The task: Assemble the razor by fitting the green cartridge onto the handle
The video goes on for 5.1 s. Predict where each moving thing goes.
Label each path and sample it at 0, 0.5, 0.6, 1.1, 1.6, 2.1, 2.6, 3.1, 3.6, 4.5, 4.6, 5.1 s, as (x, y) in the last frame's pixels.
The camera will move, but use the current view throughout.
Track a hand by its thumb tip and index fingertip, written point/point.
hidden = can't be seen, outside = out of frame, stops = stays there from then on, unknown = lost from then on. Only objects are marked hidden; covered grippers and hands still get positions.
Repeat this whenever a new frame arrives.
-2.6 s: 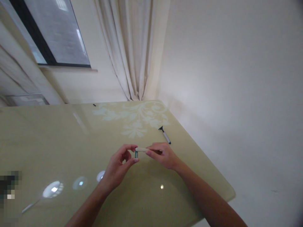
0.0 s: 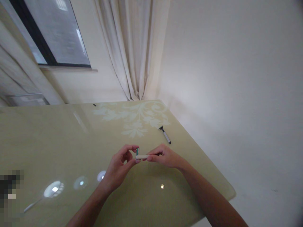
white toothbrush: (149, 156) (150, 149) (150, 152) (150, 151) (175, 127) (177, 131) (176, 131) (176, 132) (177, 136) (177, 136) (177, 136) (174, 135)
green razor cartridge: (137, 153) (138, 154) (138, 154) (138, 154) (134, 151) (152, 143) (155, 136) (154, 136) (153, 139) (117, 142) stops
silver and black razor handle: (166, 136) (166, 136) (166, 136) (166, 136) (166, 136) (166, 136) (166, 136) (166, 136) (165, 135) (130, 139) (128, 139) (127, 141)
green razor cartridge: (161, 127) (161, 127) (161, 127) (161, 127) (161, 127) (161, 127) (161, 127) (161, 127) (161, 127) (126, 133) stops
left hand: (139, 158)/(138, 149) (139, 158)/(137, 149) (139, 158)/(138, 149) (139, 158)/(138, 149) (135, 153)/(132, 146) (152, 145)/(151, 140) (153, 137)/(150, 134) (155, 138)/(152, 134) (152, 139)/(150, 136) (118, 143)/(118, 139) stops
right hand: (147, 158)/(146, 162) (147, 151)/(147, 156) (147, 154)/(147, 159) (147, 155)/(147, 160) (172, 125)/(166, 126) (171, 132)/(168, 127) (174, 133)/(171, 128) (174, 133)/(169, 129) (166, 130)/(166, 129) (130, 141)/(130, 139) (126, 141)/(127, 139) (175, 134)/(172, 131)

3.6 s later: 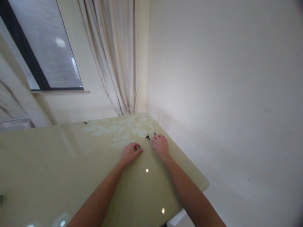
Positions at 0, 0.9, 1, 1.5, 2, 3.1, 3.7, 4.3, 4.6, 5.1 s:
white toothbrush: (157, 137) (157, 137) (157, 137) (157, 140) (125, 151) stops
green razor cartridge: (141, 148) (106, 155) stops
silver and black razor handle: (151, 143) (119, 151) (117, 151) (117, 153) (117, 153) (113, 150) (128, 154) (128, 158) (131, 152) (151, 137)
green razor cartridge: (147, 136) (115, 145) (115, 145) (114, 145) (114, 145) (113, 139) (119, 149) (118, 156) (116, 152) (145, 143)
left hand: (141, 149)/(139, 146) (108, 157)/(108, 153) (107, 157)/(107, 154) (107, 157)/(107, 153) (105, 157)/(105, 153) (114, 156)/(113, 162) (118, 156)/(119, 146) (120, 160)/(121, 152) (118, 155)/(118, 148) (146, 146)/(145, 144)
right hand: (153, 139)/(153, 138) (120, 153)/(119, 151) (116, 154)/(117, 151) (162, 141)/(159, 139) (129, 153)/(126, 149) (124, 145)/(124, 151) (124, 149)/(125, 159) (122, 154)/(129, 163) (127, 145)/(128, 156) (151, 128)/(147, 135)

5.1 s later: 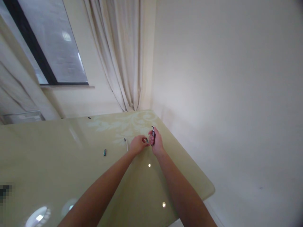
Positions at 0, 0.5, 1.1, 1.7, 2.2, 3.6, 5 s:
green razor cartridge: (105, 153) (105, 153) (105, 154) (115, 155) stops
silver and black razor handle: (154, 136) (155, 135) (137, 146) (128, 151) (129, 151) (128, 153) (128, 155)
left hand: (149, 144)/(147, 141) (146, 145)/(145, 139) (106, 155)/(106, 152) (120, 160)/(118, 152) (119, 158)/(118, 149) stops
right hand: (154, 126)/(150, 134) (156, 127)/(152, 134) (133, 137)/(132, 147) (119, 155)/(119, 159) (121, 154)/(120, 157) (123, 154)/(121, 157) (121, 155)/(121, 159)

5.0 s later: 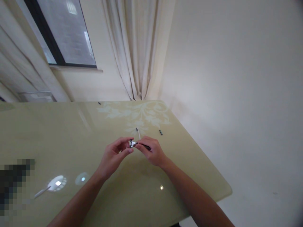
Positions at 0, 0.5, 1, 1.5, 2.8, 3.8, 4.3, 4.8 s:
white toothbrush: (140, 137) (140, 137) (140, 137) (138, 146) (161, 130) (143, 135) (140, 139) (137, 143)
green razor cartridge: (130, 144) (135, 138) (166, 126) stops
silver and black razor handle: (142, 145) (145, 140) (171, 134) (169, 132) (171, 134) stops
green razor cartridge: (161, 132) (161, 132) (161, 132) (161, 132) (134, 151) (137, 151) (134, 153) (126, 146)
left hand: (133, 148)/(133, 139) (134, 147)/(133, 137) (142, 159)/(145, 153) (137, 150)/(132, 155) (136, 152)/(133, 147) (135, 156)/(135, 152) (135, 156)/(136, 147) (126, 148)/(128, 141)
right hand: (136, 145)/(135, 148) (138, 142)/(138, 139) (166, 128)/(166, 132) (166, 127)/(167, 130) (143, 132)/(142, 138) (137, 146)/(139, 149) (131, 152)/(133, 155) (139, 146)/(138, 152)

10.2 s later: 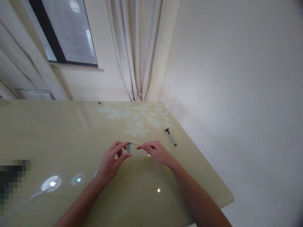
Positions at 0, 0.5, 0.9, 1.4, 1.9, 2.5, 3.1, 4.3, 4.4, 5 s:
white toothbrush: (142, 146) (141, 147) (141, 148) (141, 147) (137, 152) (138, 152) (138, 151) (138, 151) (141, 147) (142, 146)

